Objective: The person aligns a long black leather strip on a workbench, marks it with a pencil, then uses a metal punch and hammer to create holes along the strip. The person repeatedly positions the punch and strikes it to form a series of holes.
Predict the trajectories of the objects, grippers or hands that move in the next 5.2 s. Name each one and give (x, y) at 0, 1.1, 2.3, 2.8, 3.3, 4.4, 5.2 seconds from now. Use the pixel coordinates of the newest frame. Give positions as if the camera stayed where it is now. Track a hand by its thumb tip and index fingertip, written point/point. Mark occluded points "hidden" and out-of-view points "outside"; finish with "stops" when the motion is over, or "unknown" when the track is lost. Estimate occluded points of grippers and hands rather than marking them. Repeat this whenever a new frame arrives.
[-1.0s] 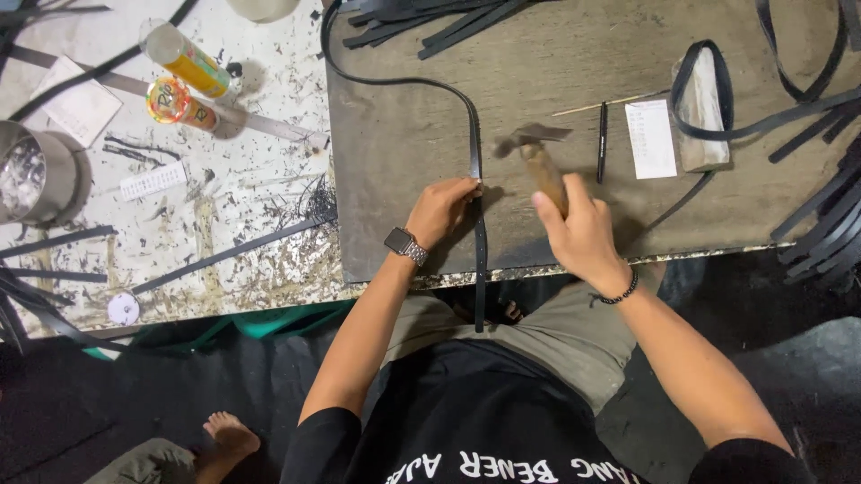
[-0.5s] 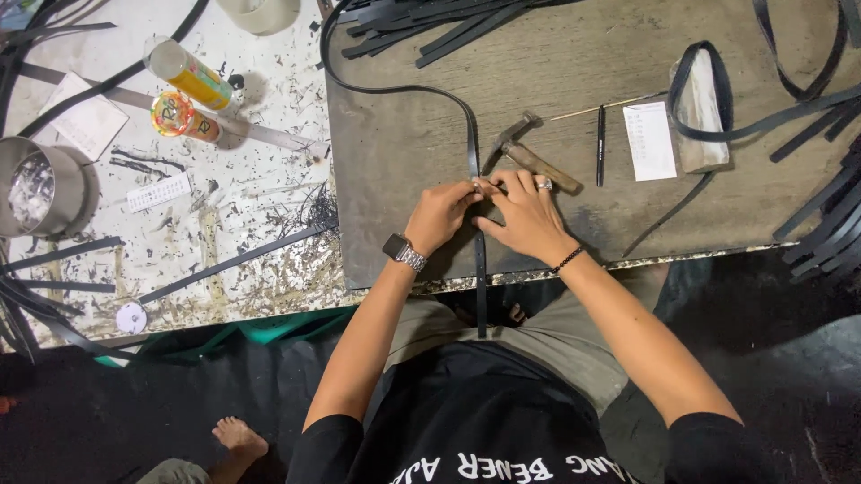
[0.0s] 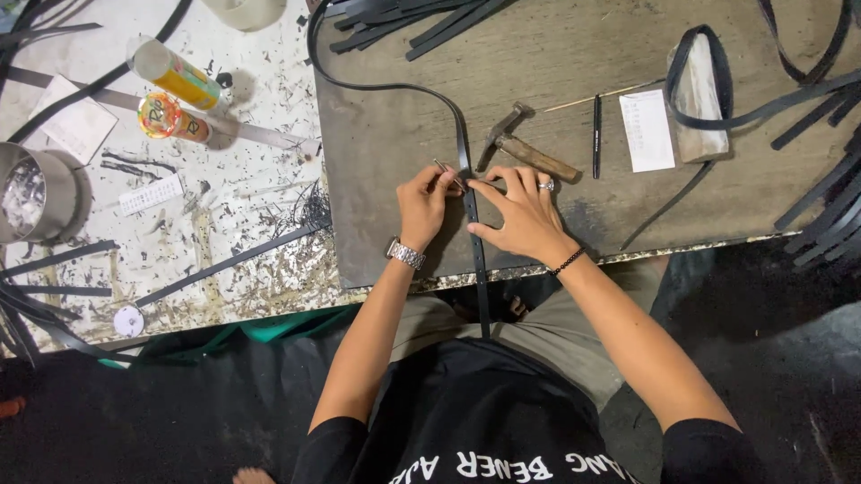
wooden-handled hammer: (526, 152) (526, 152) (546, 165) (525, 143) (528, 146) (531, 141) (535, 144)
small metal punch: (451, 175) (453, 172) (470, 177) (464, 180) (449, 171) (465, 175) (468, 178)
left hand: (450, 169)/(454, 176) (454, 169)/(458, 173) (464, 186)/(473, 187) (459, 186)/(469, 181) (448, 166)/(453, 171) (460, 184)/(464, 185) (461, 184)/(468, 182)
right hand: (472, 225)/(471, 185) (471, 225)/(469, 185) (526, 203)/(532, 201) (518, 165)/(532, 142) (469, 218)/(470, 182) (530, 155)/(545, 143) (530, 169)/(550, 158)

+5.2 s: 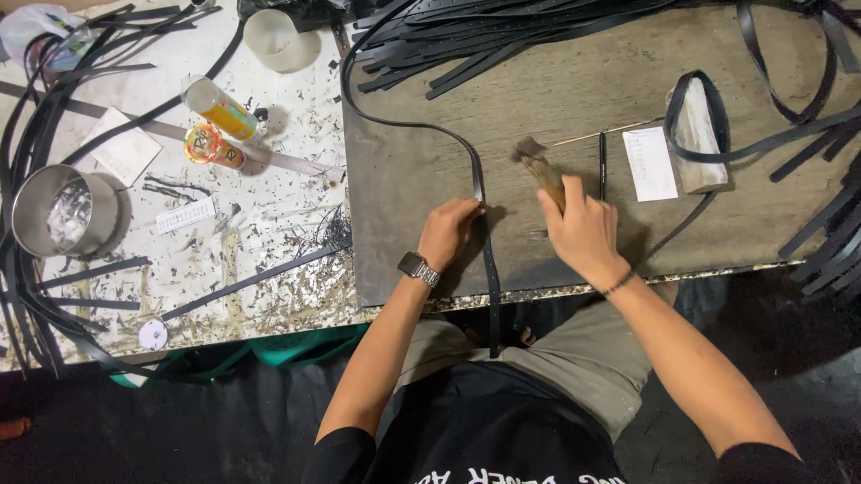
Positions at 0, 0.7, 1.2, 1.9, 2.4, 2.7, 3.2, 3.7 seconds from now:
wooden-handled hammer: (543, 175) (539, 174) (539, 174) (539, 174) (539, 171) (554, 150) (548, 168) (541, 175)
small metal punch: (480, 206) (460, 192) (467, 194) (470, 194) (482, 198) (478, 200) (481, 203) (438, 180)
left hand: (474, 212)/(481, 209) (461, 189)/(467, 194) (468, 193)/(472, 198) (467, 199)/(471, 205) (474, 207)/(480, 203) (470, 207)/(480, 204) (472, 210)/(481, 205) (435, 178)/(444, 188)
right hand: (539, 197)/(558, 188) (477, 236)/(481, 200) (477, 240)/(482, 202) (477, 242)/(483, 204) (535, 184)/(553, 171) (547, 177)/(558, 179) (540, 187)/(557, 185) (482, 235)/(481, 204)

